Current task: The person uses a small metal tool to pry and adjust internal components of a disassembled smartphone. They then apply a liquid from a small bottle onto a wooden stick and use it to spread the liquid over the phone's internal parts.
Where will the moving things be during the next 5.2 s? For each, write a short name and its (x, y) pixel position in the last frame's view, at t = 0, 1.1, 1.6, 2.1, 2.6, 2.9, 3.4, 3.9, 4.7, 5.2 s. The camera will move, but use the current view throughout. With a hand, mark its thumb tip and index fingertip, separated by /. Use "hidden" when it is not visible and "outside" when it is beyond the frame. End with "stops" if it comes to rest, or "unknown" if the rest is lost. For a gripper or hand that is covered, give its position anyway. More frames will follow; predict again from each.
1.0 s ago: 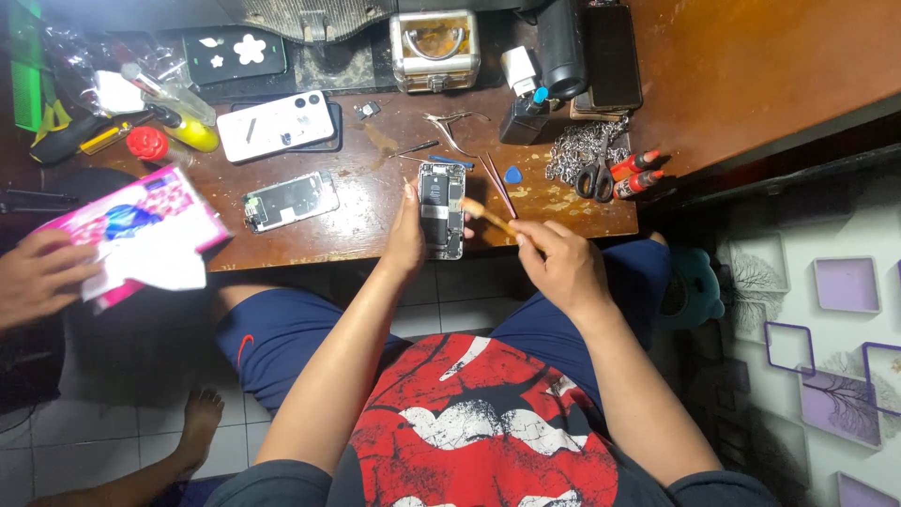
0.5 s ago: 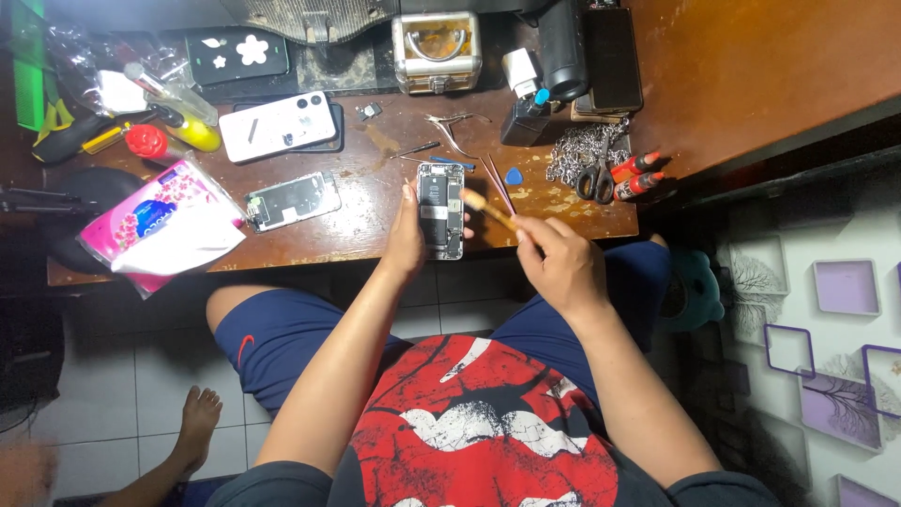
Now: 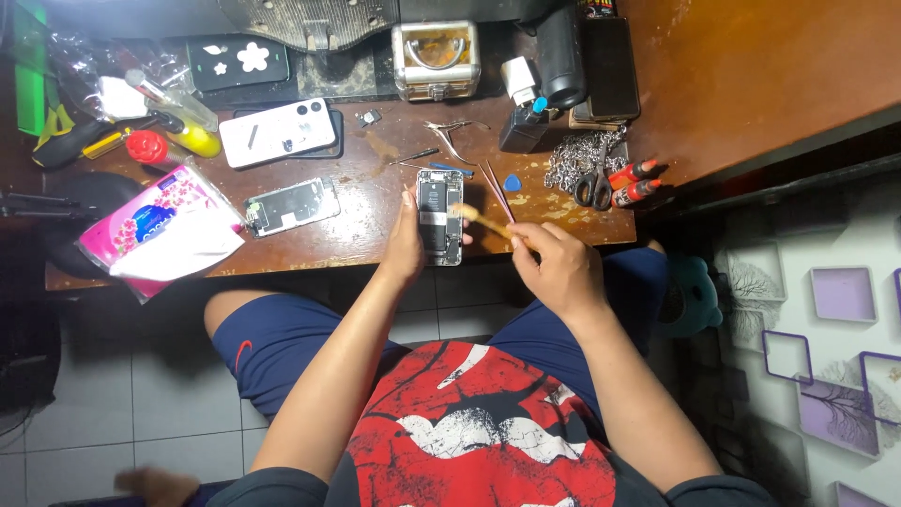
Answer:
opened smartphone body with exposed battery: (439, 217) (442, 218) (439, 214) (435, 212) (434, 209) (424, 204) (423, 202) (424, 201) (434, 212) (435, 214)
wooden-handled small brush: (493, 227) (500, 217) (499, 223) (481, 246) (488, 244) (479, 256) (474, 251) (471, 251) (474, 189) (474, 192)
left hand: (406, 196)/(433, 178) (407, 196)/(437, 181) (408, 193)/(425, 174) (399, 199)/(415, 178) (401, 192)/(416, 174) (372, 192)/(407, 170) (368, 193)/(410, 172) (368, 193)/(409, 170) (384, 195)/(423, 170) (393, 194)/(428, 173)
right hand: (517, 241)/(510, 231) (522, 231)/(512, 222) (522, 234)/(515, 224) (503, 264)/(500, 254) (508, 263)/(507, 254) (500, 273)/(496, 266) (497, 266)/(494, 260) (492, 263)/(489, 259) (495, 207)/(489, 198) (498, 213)/(486, 198)

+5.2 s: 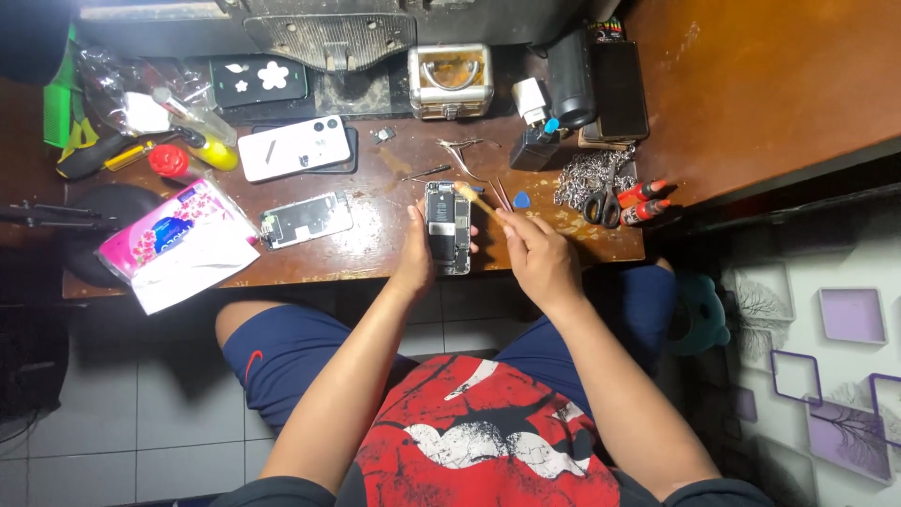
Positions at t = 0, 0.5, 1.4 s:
opened smartphone body with exposed battery: (448, 228) (449, 228) (423, 226)
wooden-handled small brush: (487, 208) (490, 209) (513, 210)
left hand: (407, 208)/(442, 188) (430, 208)/(442, 191) (419, 229)/(413, 202)
right hand: (511, 229)/(499, 215) (514, 232)/(502, 216) (536, 246)/(522, 219)

